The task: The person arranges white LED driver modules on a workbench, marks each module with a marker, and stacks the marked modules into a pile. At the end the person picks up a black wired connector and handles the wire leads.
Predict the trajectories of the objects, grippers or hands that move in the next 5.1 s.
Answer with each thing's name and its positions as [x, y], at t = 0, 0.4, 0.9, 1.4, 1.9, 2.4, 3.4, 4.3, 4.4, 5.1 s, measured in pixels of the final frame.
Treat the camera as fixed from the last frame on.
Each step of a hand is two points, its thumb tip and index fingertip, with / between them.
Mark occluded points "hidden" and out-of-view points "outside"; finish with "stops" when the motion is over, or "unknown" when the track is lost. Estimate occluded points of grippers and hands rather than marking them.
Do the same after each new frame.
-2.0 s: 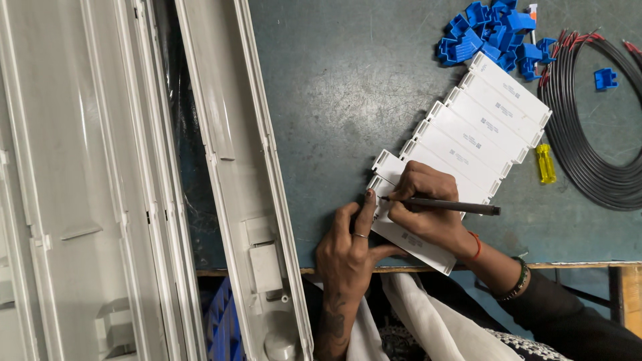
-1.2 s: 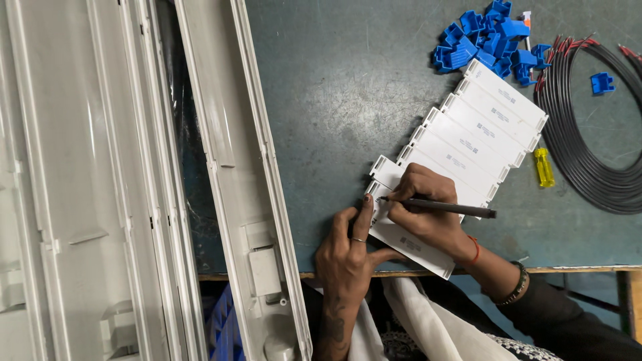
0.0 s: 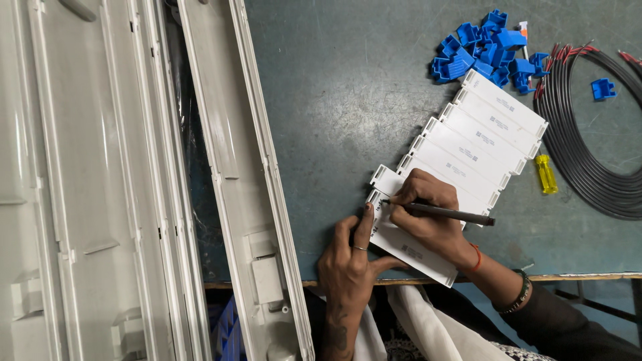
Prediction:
black marker pen: [439, 212] [444, 211] [443, 192] [437, 193] [438, 193] [438, 191] [441, 188] [483, 174] [472, 174] [455, 181]
left hand: [402, 266]/[369, 208] [401, 266]/[367, 207] [402, 264]/[366, 206] [402, 266]/[365, 210] [402, 267]/[364, 209] [402, 266]/[364, 208] [402, 265]/[365, 208] [406, 259]/[362, 208] [405, 228]/[382, 193] [351, 223]/[343, 184]
right hand: [396, 209]/[402, 206] [399, 210]/[407, 210] [397, 192]/[403, 192] [393, 191]/[401, 191] [395, 190]/[404, 191] [395, 190]/[403, 189] [400, 186]/[401, 181] [437, 171]/[438, 170] [430, 176]/[430, 174] [417, 182]/[420, 180]

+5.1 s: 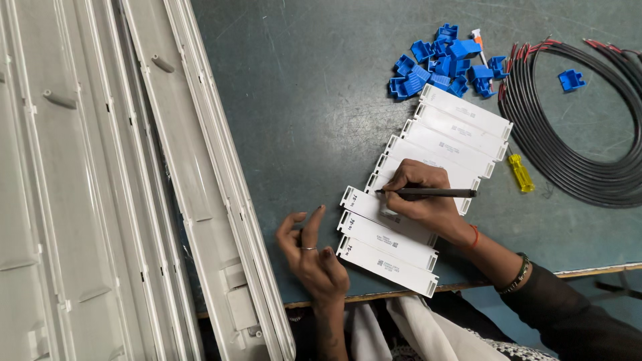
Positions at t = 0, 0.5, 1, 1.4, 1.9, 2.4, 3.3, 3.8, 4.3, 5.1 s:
black marker pen: [426, 192] [428, 192] [429, 190] [428, 187] [430, 187] [430, 186] [433, 170] stops
left hand: [322, 246]/[318, 208] [289, 247]/[308, 211] stops
right hand: [391, 197]/[393, 194] [394, 195]/[396, 194] [395, 191]/[397, 191] [394, 188]/[395, 190] [394, 187]/[398, 190] [395, 186]/[399, 188] [399, 176]/[401, 176] [402, 175]/[403, 175] [401, 173]/[403, 173] [401, 169]/[405, 171]

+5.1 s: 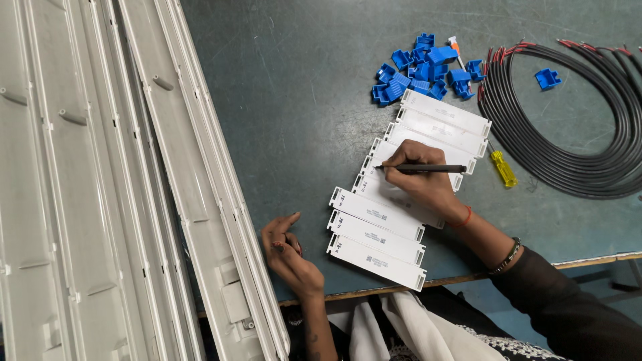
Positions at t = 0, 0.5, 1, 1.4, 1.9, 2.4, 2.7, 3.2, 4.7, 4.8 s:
black marker pen: [421, 167] [421, 166] [422, 165] [451, 138] [427, 146] stops
right hand: [388, 170]/[392, 171] [387, 166]/[391, 168] [390, 166]/[391, 167] [417, 144]/[415, 142] [393, 154]/[395, 152] [395, 154]/[399, 154] [395, 155]/[398, 153] [395, 153]/[399, 152] [395, 148]/[398, 147] [395, 147]/[398, 147]

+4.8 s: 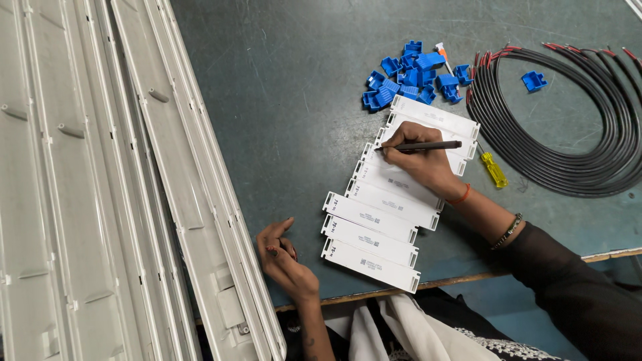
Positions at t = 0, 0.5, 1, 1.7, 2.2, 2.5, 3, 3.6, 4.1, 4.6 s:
black marker pen: [418, 146] [436, 131] [427, 133] [429, 134] [429, 134] [429, 132] [430, 132] [431, 131] [451, 107] [437, 113]
right hand: [387, 152]/[389, 151] [404, 142]/[404, 137] [395, 144]/[399, 143] [396, 143]/[402, 142] [398, 141]/[402, 141] [396, 140]/[400, 138] [398, 140]/[402, 138] [397, 136]/[401, 136] [416, 119]/[421, 119] [404, 126]/[410, 125]

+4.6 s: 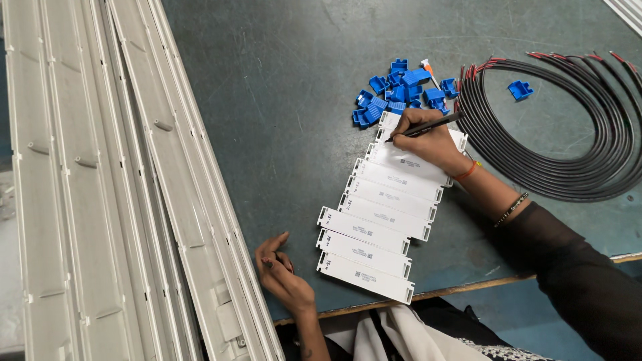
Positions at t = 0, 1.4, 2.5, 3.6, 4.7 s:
black marker pen: [425, 126] [426, 125] [425, 124] [428, 107] [427, 108]
right hand: [396, 140]/[400, 138] [397, 135]/[402, 135] [396, 133]/[403, 135] [397, 120]/[404, 120] [397, 120]/[404, 122]

